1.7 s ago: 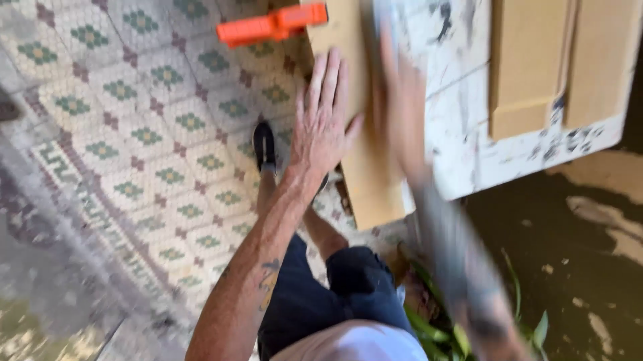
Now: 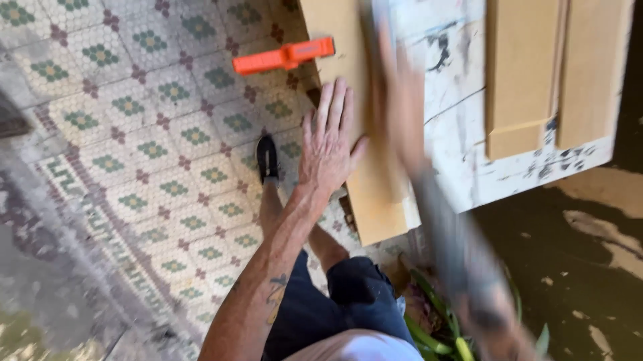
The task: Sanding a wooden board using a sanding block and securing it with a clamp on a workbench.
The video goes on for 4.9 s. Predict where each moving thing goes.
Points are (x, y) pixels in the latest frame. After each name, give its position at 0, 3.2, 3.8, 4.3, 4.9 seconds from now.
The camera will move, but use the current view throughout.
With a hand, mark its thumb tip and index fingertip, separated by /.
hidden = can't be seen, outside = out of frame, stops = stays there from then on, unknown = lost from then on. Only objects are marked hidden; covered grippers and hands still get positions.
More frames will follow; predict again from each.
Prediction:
blue sanding block: (378, 45) hidden (383, 58) (385, 72) (388, 88)

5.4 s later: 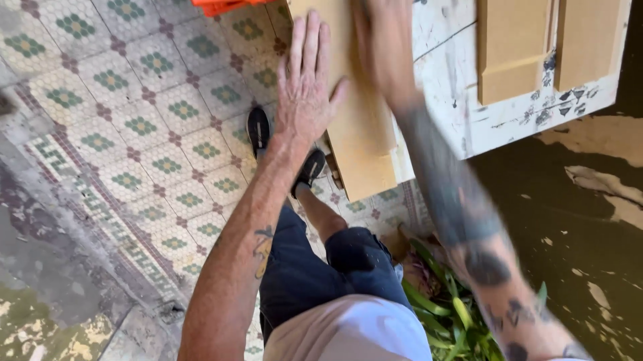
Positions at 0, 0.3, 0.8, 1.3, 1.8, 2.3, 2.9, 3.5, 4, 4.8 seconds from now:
blue sanding block: (377, 73) (382, 98) (383, 121) (350, 58) (371, 132) (382, 117) (389, 153) (370, 117) (372, 122) (364, 57)
left hand: (350, 79)/(322, 25) (353, 79)/(324, 23) (348, 96)/(330, 54) (365, 81)/(336, 54) (378, 137)/(360, 128) (390, 125)/(368, 113) (398, 154)/(376, 147) (385, 132)/(367, 124) (384, 136)/(369, 127) (368, 84)/(357, 70)

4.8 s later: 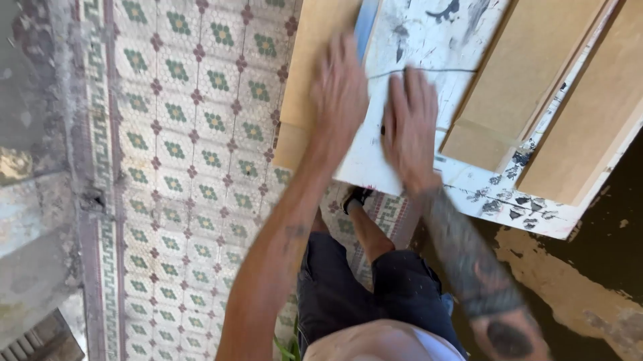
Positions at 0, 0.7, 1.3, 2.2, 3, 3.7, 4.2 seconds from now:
blue sanding block: (363, 35) (332, 130) (341, 122) (342, 114) (374, 8) (364, 48) (374, 1)
left hand: (354, 64)/(350, 43) (339, 138)/(326, 118) (345, 128)/(335, 120) (348, 128)/(336, 113) (358, 34)/(359, 16) (360, 62)/(352, 38) (363, 28)/(367, 27)
right hand: (391, 104)/(391, 75) (392, 51)/(401, 18) (393, 54)/(400, 22) stops

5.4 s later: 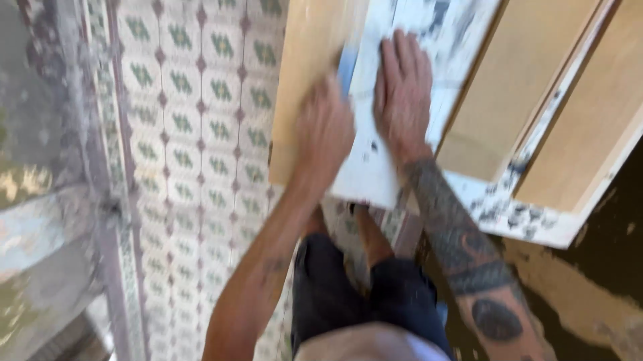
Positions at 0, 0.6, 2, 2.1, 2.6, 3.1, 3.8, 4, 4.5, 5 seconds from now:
blue sanding block: (345, 78) (334, 129) (355, 12) (335, 25) (293, 98) (281, 126) (279, 131) (285, 135) (299, 137) (325, 100)
left hand: (346, 104)/(333, 78) (335, 140)/(327, 124) (346, 30)/(337, 5) (342, 24)/(327, 8) (305, 88)/(287, 87) (293, 115)/(275, 119) (292, 119)/(274, 123) (297, 124)/(280, 128) (312, 129)/(297, 131) (337, 101)/(320, 105)
right hand: (382, 79)/(384, 48) (381, 75)/(386, 46) (385, 79)/(391, 46) (387, 78)/(393, 45) (393, 119)/(387, 95) (364, 121)/(326, 81) (336, 103)/(324, 42) (357, 134)/(320, 87) (381, 6)/outside (381, 106)/(363, 66)

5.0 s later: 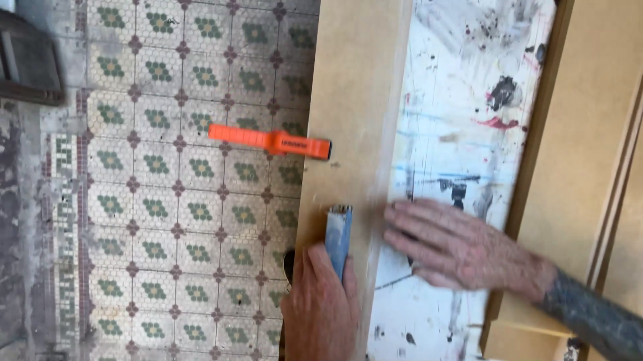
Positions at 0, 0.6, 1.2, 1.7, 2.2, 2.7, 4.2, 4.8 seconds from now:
blue sanding block: (338, 261) (337, 270) (344, 266) (342, 254) (337, 242) (328, 230) (366, 208) (354, 265)
left hand: (352, 261)/(332, 267) (348, 266)/(329, 261) (352, 263)/(336, 261) (352, 255)/(339, 255) (346, 245)/(332, 248) (336, 229)/(316, 216) (359, 228)/(346, 207) (348, 281)/(343, 263)
right hand: (408, 270)/(385, 233) (412, 78)/(393, 6) (399, 50)/(392, 12) (390, 132)/(374, 67) (386, 248)/(361, 202) (379, 333)/(349, 294) (406, 317)/(398, 287) (401, 311)/(394, 286)

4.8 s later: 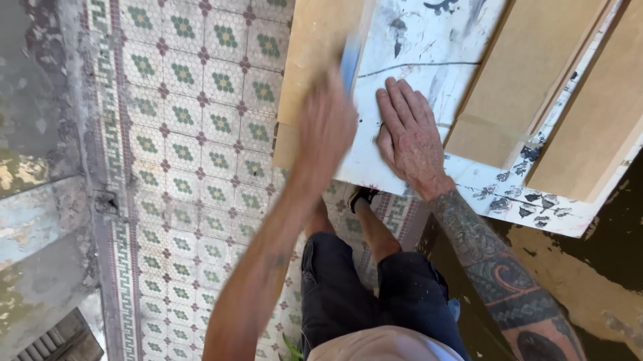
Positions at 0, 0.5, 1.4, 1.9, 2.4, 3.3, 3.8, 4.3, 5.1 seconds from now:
blue sanding block: (349, 72) (350, 84) (351, 70) (337, 104) (338, 103) (336, 112) (340, 100) (353, 57) (339, 109)
left hand: (341, 87)/(339, 69) (346, 101)/(338, 86) (353, 91)/(344, 74) (338, 115)/(329, 96) (339, 110)/(335, 105) (348, 120)/(337, 116) (343, 108)/(333, 96) (354, 88)/(337, 50) (349, 115)/(338, 107)

